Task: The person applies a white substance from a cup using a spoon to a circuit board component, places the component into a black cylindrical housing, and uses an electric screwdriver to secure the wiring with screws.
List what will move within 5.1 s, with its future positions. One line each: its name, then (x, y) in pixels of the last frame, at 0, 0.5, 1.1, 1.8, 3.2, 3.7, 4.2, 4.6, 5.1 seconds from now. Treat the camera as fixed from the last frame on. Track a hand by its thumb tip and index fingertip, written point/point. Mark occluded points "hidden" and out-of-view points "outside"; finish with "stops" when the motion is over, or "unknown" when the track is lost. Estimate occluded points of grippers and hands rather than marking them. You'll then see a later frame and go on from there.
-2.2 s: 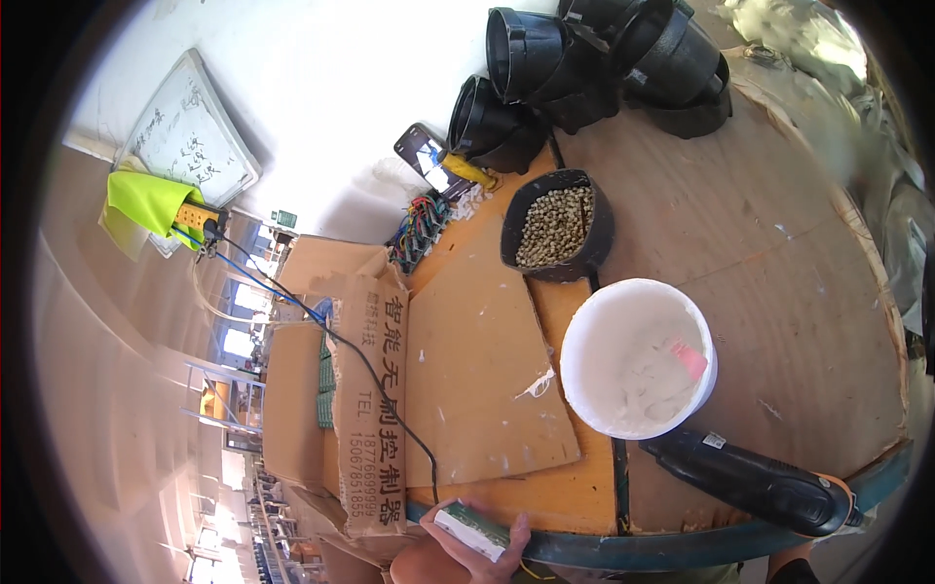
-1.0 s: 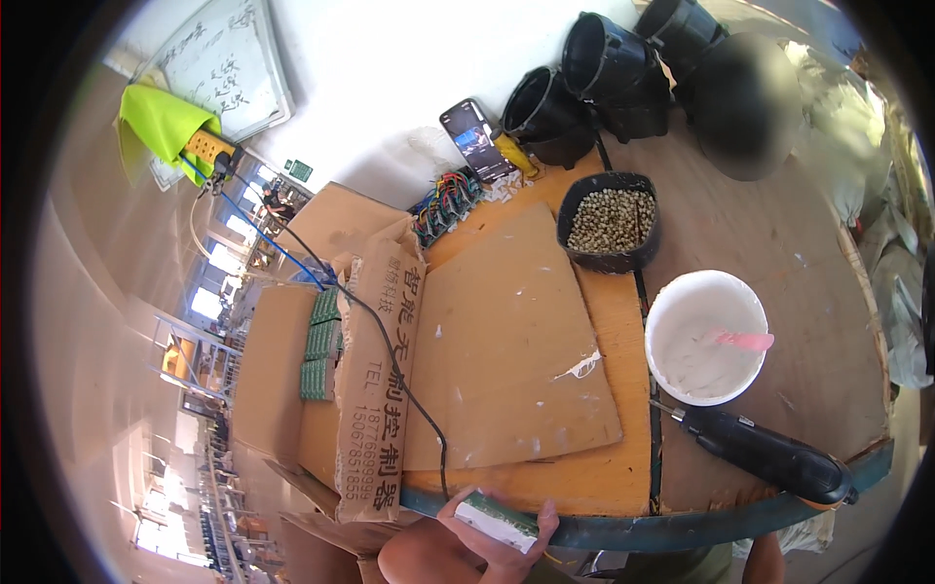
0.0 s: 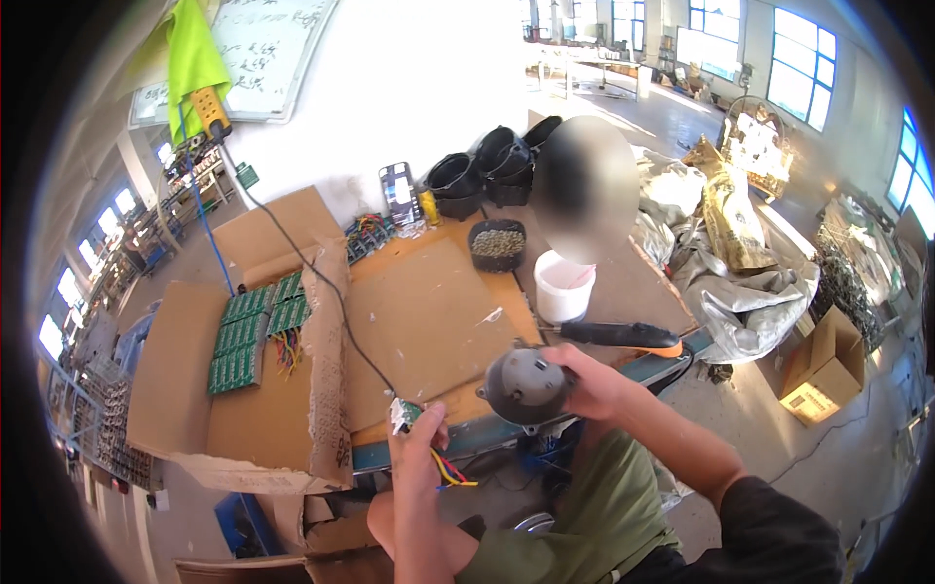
green circuit board with white paste and wires: (406, 418) (415, 419) (498, 460) (594, 412) (524, 377) (529, 383) (520, 379) stops
black cylindrical housing: (526, 385) (507, 370) (507, 370) (507, 370) (517, 369) (522, 368) (526, 362) stops
black and orange electric screwdriver: (621, 336) (621, 336) (621, 336) (621, 336) (621, 336) (621, 336) (625, 333) (627, 311) (665, 290)
left hand: (430, 407)/(429, 408) (460, 415)/(422, 396) (549, 500)/(527, 419) (517, 468)/(458, 366) (547, 399)/(482, 361) (556, 401)/(483, 362) (492, 247)/(488, 241) (500, 242)/(502, 238) (438, 241)/(448, 244)
right hand: (550, 350)/(521, 361) (513, 332)/(518, 323) (522, 440)/(530, 474) (624, 365)/(618, 384) (541, 354)/(540, 349) (542, 360)/(538, 350) (628, 341)/(645, 360) (629, 297)/(655, 312) (665, 283)/(664, 279)

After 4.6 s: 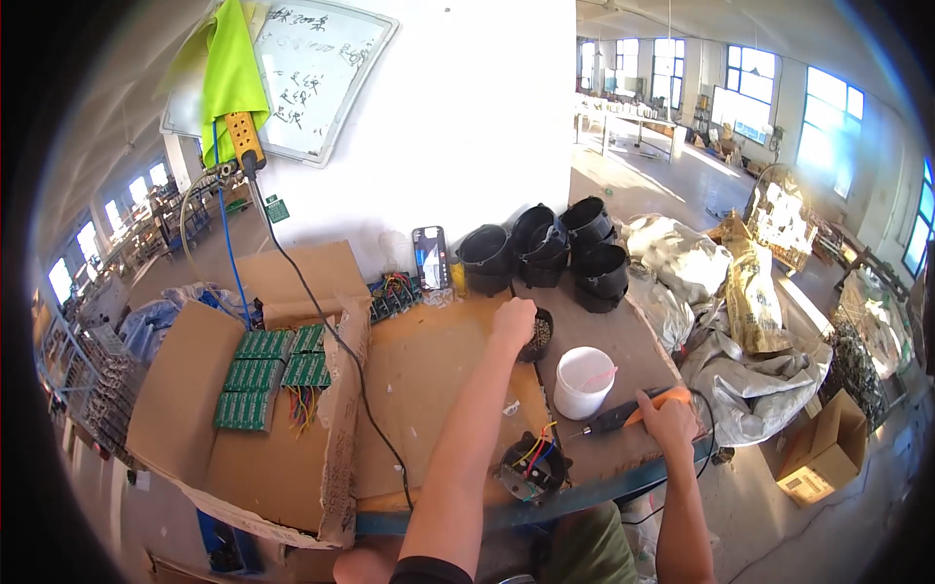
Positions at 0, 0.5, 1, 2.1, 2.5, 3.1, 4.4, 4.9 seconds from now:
black and orange electric screwdriver: (638, 410) (679, 398) (677, 465) (682, 501) (685, 501) (688, 503) (629, 440) (610, 431)
left hand: (524, 325)/(525, 320) (463, 330)/(473, 334) (475, 509)/(491, 510) (524, 531)/(537, 522) (530, 530)/(547, 533) (540, 530)/(552, 528) (539, 499)/(488, 449) (536, 501)/(498, 465)
right hand: (643, 399)/(665, 412) (680, 392)/(679, 386) (660, 454)/(674, 416) (697, 497)/(684, 460) (704, 502)/(691, 462) (703, 500)/(695, 469) (555, 448)/(582, 414) (535, 443)/(560, 410)

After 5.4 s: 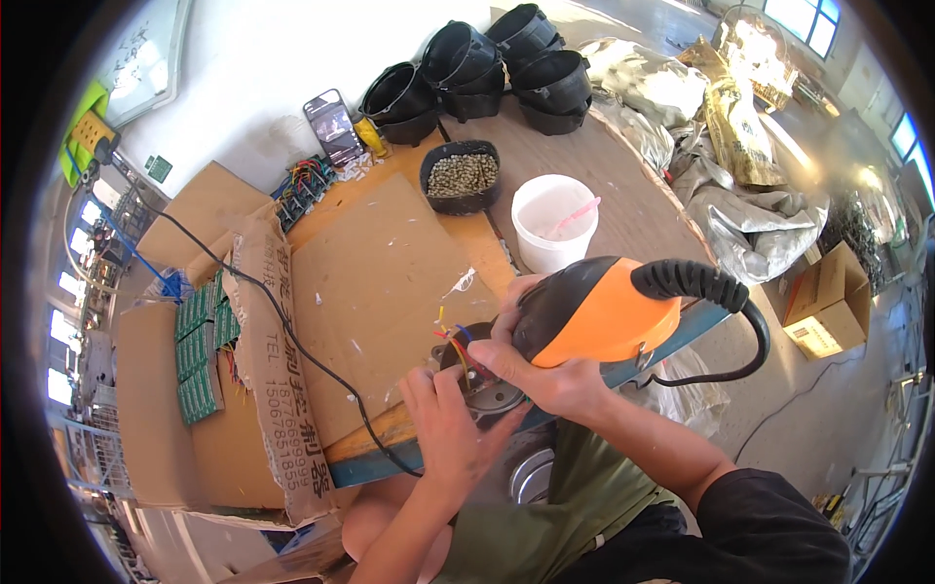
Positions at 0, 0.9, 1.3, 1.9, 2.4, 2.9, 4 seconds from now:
green circuit board with white paste and wires: (479, 380) (475, 406) (460, 463) (460, 463) hidden hidden (583, 351)
black cylindrical housing: (481, 372) (455, 435) (389, 577) (389, 577) (389, 577) (389, 577) (611, 362)
black and orange electric screwdriver: (584, 314) (550, 280) (563, 267) (560, 250) (731, 333) (707, 358) (782, 372)
left hand: (518, 406)/(463, 372) (471, 376)/(430, 352) (402, 354)/(404, 344) (449, 341)/(460, 345) (481, 353)/(501, 359) (479, 363)/(499, 364) (573, 376)/(516, 301)
right hand: (475, 357)/(497, 307) (471, 334)/(486, 282) (485, 323)/(496, 273) (502, 309)/(512, 259) (714, 320)/(701, 210) (703, 333)/(704, 254) (675, 373)/(715, 291)

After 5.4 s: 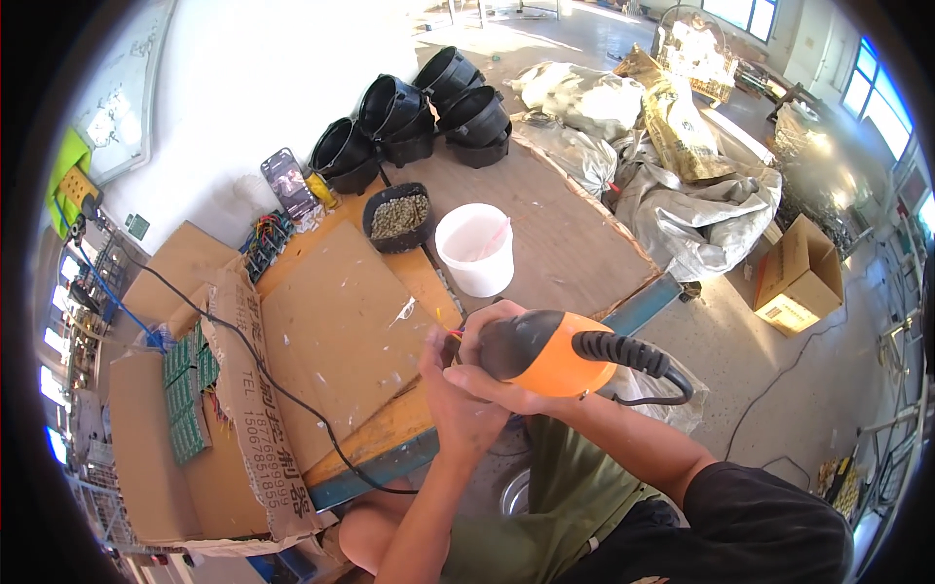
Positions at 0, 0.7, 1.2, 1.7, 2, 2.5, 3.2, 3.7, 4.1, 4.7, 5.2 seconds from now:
black cylindrical housing: (460, 355) (492, 347) (487, 351) (484, 350) (494, 346) (498, 355) hidden hidden hidden hidden hidden
black and orange electric screwdriver: (538, 352) (614, 296) (594, 288) (551, 268) (573, 264) (601, 276) (574, 282) (564, 290) stops
left hand: (515, 371)/(443, 329) (517, 381)/(430, 324) (518, 378)/(430, 323) (524, 374)/(434, 321) (534, 368)/(446, 316) (530, 385)/(439, 324) outside outside outside outside outside
right hand: (449, 380)/(469, 341) (516, 316)/(529, 278) (507, 311)/(521, 275) (484, 307)/(496, 271) (499, 301)/(517, 276) (509, 326)/(520, 282) (574, 259)/(544, 290) (560, 304)/(550, 321) (555, 353)/(549, 366) (555, 371)/(551, 384) (540, 387)/(537, 395)

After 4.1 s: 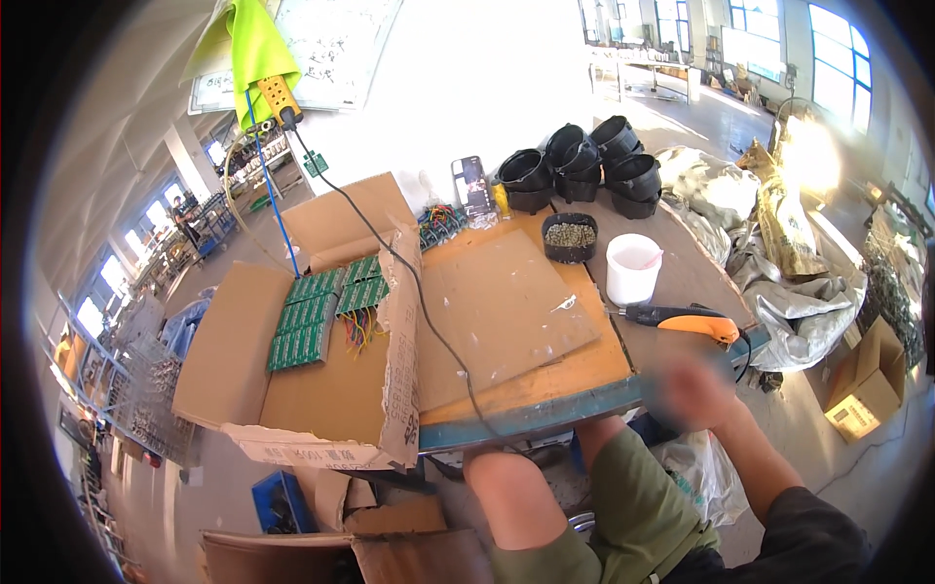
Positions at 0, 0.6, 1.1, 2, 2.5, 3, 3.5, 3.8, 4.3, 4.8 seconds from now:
strip of joined green circuit boards: (297, 347) (297, 347) (297, 347) (301, 352) (277, 372) (339, 370) (363, 367) (362, 378) (361, 394) (361, 408)
green circuit board with colored wires: hidden hidden hidden hidden hidden hidden (326, 333) (364, 344) (447, 365) (548, 384)
left hand: outside outside (254, 491)/(227, 481) (304, 366)/(309, 334) (255, 372)/(254, 331) (333, 361)/(317, 318) (387, 355)/(330, 326) (392, 358)/(343, 329) (398, 350)/(359, 332) (388, 361)/(348, 340)
right hand: (674, 361)/(668, 370) (671, 375)/(667, 385) (657, 387)/(654, 393) (637, 451)/(632, 453) (597, 488)/(595, 483) (510, 430)/(511, 437) (342, 349)/(356, 343) (349, 343)/(364, 339) (350, 315)/(357, 312) (546, 326)/(525, 362)

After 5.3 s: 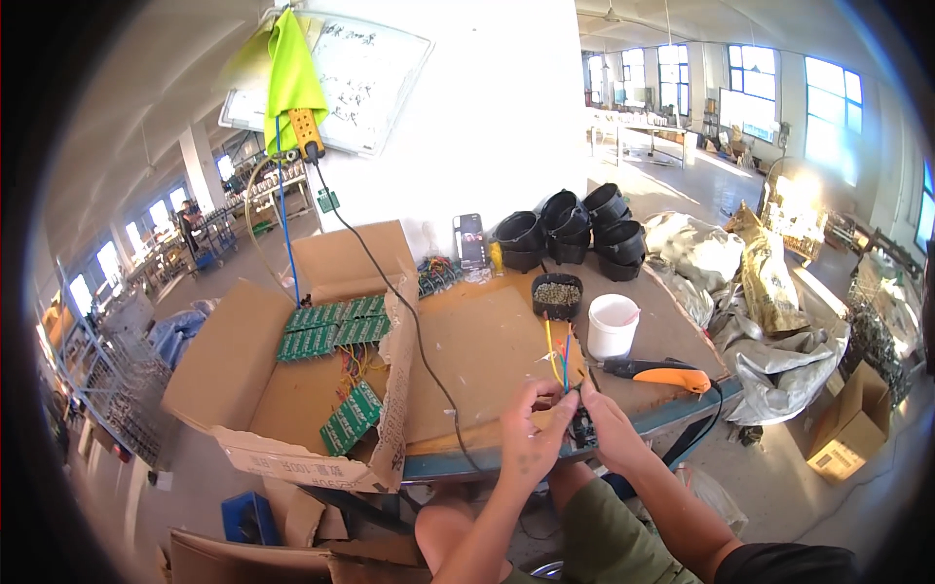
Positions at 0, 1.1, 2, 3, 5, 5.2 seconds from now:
green circuit board with colored wires: (579, 422) (581, 411) (560, 437) (579, 404) (593, 373) (576, 361)
left hand: (574, 404)/(563, 387) (562, 412)/(556, 413) (548, 410)/(545, 407) (559, 434)/(564, 410) (609, 405)/(609, 377) (604, 367)/(591, 350)
right hand: (583, 387)/(556, 403) (596, 376)/(572, 394) (567, 413)/(542, 419) (571, 409)/(568, 407) (627, 314)/(637, 306) (635, 311)/(646, 312)

